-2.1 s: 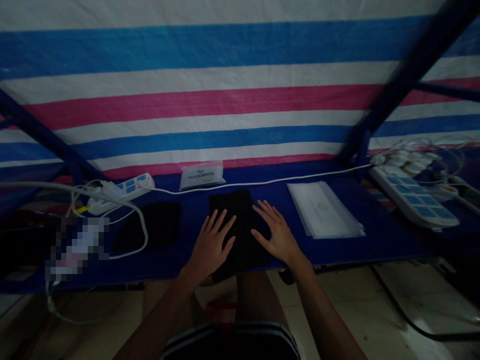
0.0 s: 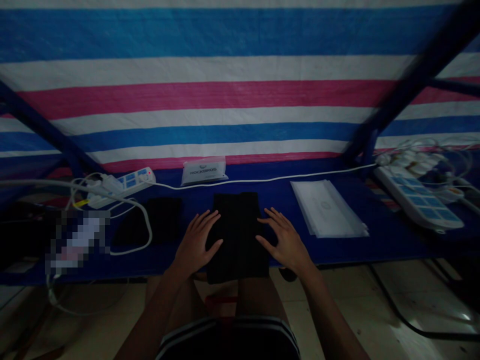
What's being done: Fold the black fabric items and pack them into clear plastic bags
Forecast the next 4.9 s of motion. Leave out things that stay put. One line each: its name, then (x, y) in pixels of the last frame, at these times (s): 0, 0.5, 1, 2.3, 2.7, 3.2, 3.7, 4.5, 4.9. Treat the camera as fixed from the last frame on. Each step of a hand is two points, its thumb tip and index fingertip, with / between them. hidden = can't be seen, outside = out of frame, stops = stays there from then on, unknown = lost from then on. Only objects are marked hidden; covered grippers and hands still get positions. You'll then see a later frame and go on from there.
black fabric item: (238, 236) (237, 236) (239, 235) (237, 251) (235, 231) (233, 225) stops
left hand: (220, 238)/(222, 215) (220, 238)/(222, 217) (218, 238)/(223, 216) (205, 269)/(225, 259) (212, 243)/(216, 241) (213, 224)/(208, 214) (215, 222)/(208, 211) (209, 218)/(211, 214) (212, 215)/(211, 219)
right hand: (257, 235)/(257, 220) (256, 238)/(256, 216) (261, 238)/(258, 219) (272, 251)/(260, 247) (266, 234)/(258, 230) (252, 215)/(256, 224) (258, 216)/(257, 213) (257, 216)/(252, 210) (254, 217)/(253, 209)

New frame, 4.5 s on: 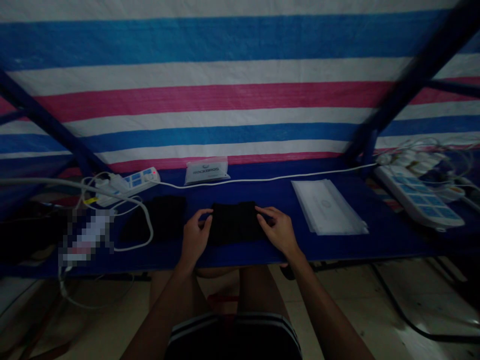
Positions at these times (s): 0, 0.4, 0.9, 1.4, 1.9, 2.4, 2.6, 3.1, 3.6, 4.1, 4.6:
black fabric item: (235, 222) (235, 222) (241, 221) (240, 220) (239, 222) (239, 222) (240, 223) (233, 226) (236, 225) (247, 240) (247, 237)
left hand: (212, 216)/(213, 212) (214, 213)/(213, 217) (237, 218)/(239, 204) (245, 225)/(241, 205) (236, 223)/(236, 206) (235, 225)/(236, 207) (233, 226)/(236, 208) (233, 237)/(243, 219) (241, 263)/(247, 239) (227, 268)/(246, 258) (226, 257)/(242, 247)
right hand: (258, 214)/(253, 209) (255, 215)/(254, 208) (265, 210)/(262, 205) (250, 215)/(244, 201) (248, 218)/(247, 200) (262, 215)/(264, 197) (266, 212)/(270, 196) (267, 212)/(270, 199) (267, 214)/(267, 202) (268, 214)/(267, 202) (268, 215)/(264, 205)

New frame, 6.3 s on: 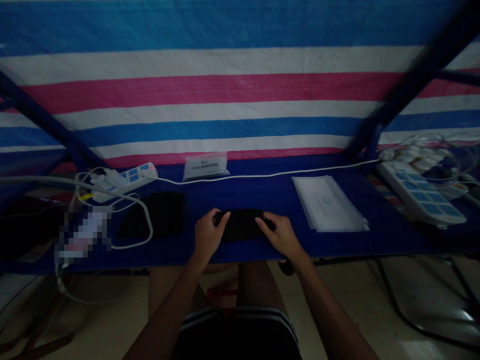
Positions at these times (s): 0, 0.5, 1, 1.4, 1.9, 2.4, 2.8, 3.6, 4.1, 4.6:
left hand: (229, 212)/(225, 217) (223, 214)/(223, 210) (233, 218)/(237, 206) (249, 234)/(245, 211) (243, 237)/(241, 209) (247, 237)/(242, 210) (246, 238)/(243, 212) (251, 247)/(252, 218) (250, 244)/(253, 219) (246, 241)/(249, 219)
right hand: (256, 218)/(259, 227) (256, 215)/(258, 207) (255, 216)/(255, 206) (255, 215)/(255, 207) (241, 233)/(241, 208) (247, 236)/(252, 209) (255, 233)/(259, 213) (341, 214)/(360, 204) (347, 215)/(355, 215) (345, 212)/(347, 217)

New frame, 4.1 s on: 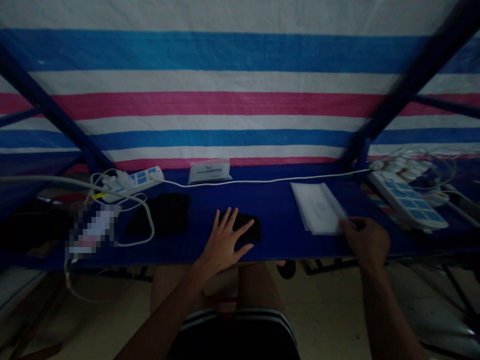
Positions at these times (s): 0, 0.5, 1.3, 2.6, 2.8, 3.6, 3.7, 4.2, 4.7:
black fabric item: (241, 227) (241, 229) (217, 231) (255, 288) (256, 275) (291, 260) (286, 261) (261, 249) (257, 242)
clear plastic zip bag with logo: (323, 208) (318, 208) (263, 216) (263, 216) (263, 216) (251, 215) (242, 217) (229, 218) (232, 217)
left hand: (251, 244)/(255, 220) (248, 241)/(251, 221) (219, 239)/(216, 219) (248, 297)/(260, 278) (253, 278)/(255, 263) (258, 241)/(263, 224) (247, 239)/(253, 225) (235, 232)/(240, 230) (239, 236)/(244, 235)
right hand: (342, 219)/(349, 220) (339, 215)/(341, 221) (274, 239)/(271, 239) (261, 295)/(255, 287) (263, 288)/(260, 254) (292, 255)/(291, 247) (287, 254)/(287, 244) (261, 240)/(262, 228) (256, 234)/(261, 224)

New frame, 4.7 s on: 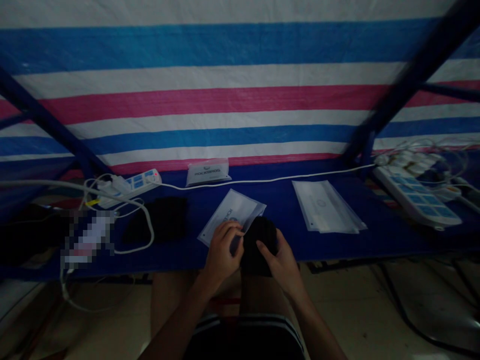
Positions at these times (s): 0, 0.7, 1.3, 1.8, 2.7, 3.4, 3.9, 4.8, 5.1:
black fabric item: (259, 246) (257, 241) (256, 236) (257, 234) (251, 236) (248, 225) (246, 223) hidden hidden
clear plastic zip bag with logo: (232, 220) (231, 223) (231, 222) (231, 221) (233, 222) (238, 224) stops
left hand: (240, 240)/(245, 239) (241, 240)/(246, 241) (241, 241)/(246, 242) (241, 243)/(248, 244) (243, 247)/(249, 249) (245, 247)/(250, 249) (245, 248)/(251, 250) (245, 245)/(251, 245) (239, 241)/(251, 242)
right hand: (258, 238)/(263, 226) (255, 244)/(258, 222) (248, 244)/(259, 221) (248, 240)/(262, 220) (242, 238)/(245, 226) (246, 236)/(248, 233) (243, 236)/(242, 233) (272, 222)/(249, 229) (269, 228)/(257, 225)

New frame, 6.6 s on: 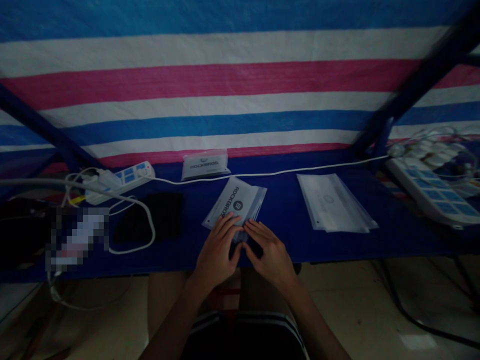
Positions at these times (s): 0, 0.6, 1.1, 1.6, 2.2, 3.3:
right hand: (246, 243)/(240, 226) (248, 244)/(239, 227) (250, 238)/(239, 229) (249, 241)/(242, 224) (251, 238)/(241, 225) (247, 241)/(245, 236)

